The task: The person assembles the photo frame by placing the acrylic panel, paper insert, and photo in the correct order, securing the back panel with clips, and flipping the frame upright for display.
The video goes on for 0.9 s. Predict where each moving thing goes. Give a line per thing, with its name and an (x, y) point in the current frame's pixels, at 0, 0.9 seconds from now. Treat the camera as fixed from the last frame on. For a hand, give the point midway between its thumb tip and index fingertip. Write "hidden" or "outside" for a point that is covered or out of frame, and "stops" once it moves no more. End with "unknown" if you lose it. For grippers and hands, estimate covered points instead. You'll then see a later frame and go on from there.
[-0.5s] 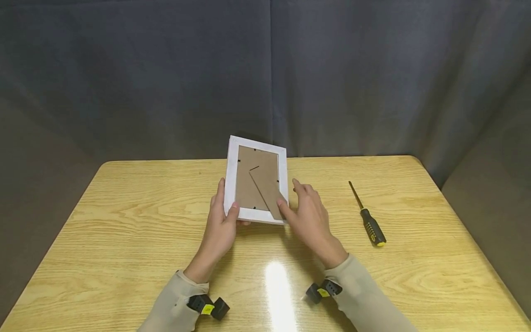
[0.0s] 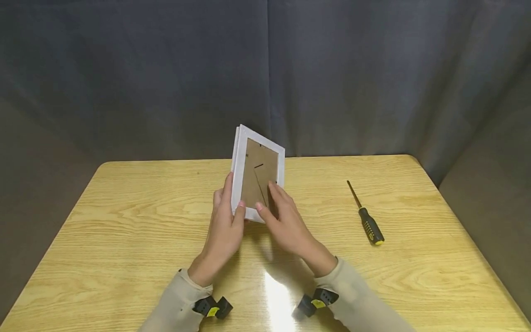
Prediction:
white photo frame: (259, 175) (277, 182)
left hand: (241, 185) (277, 204)
right hand: (266, 190) (287, 170)

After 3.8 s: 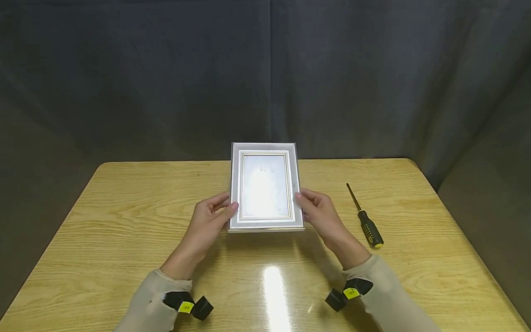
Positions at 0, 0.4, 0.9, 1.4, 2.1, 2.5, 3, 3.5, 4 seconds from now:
white photo frame: (265, 186) (265, 194) (264, 198) (265, 202) (265, 205) (265, 206) (266, 209) stops
left hand: (238, 196) (239, 203) (240, 206) (241, 210) (242, 210) (243, 213) stops
right hand: (293, 191) (291, 196) (290, 202) (290, 205) (289, 208) (290, 210) stops

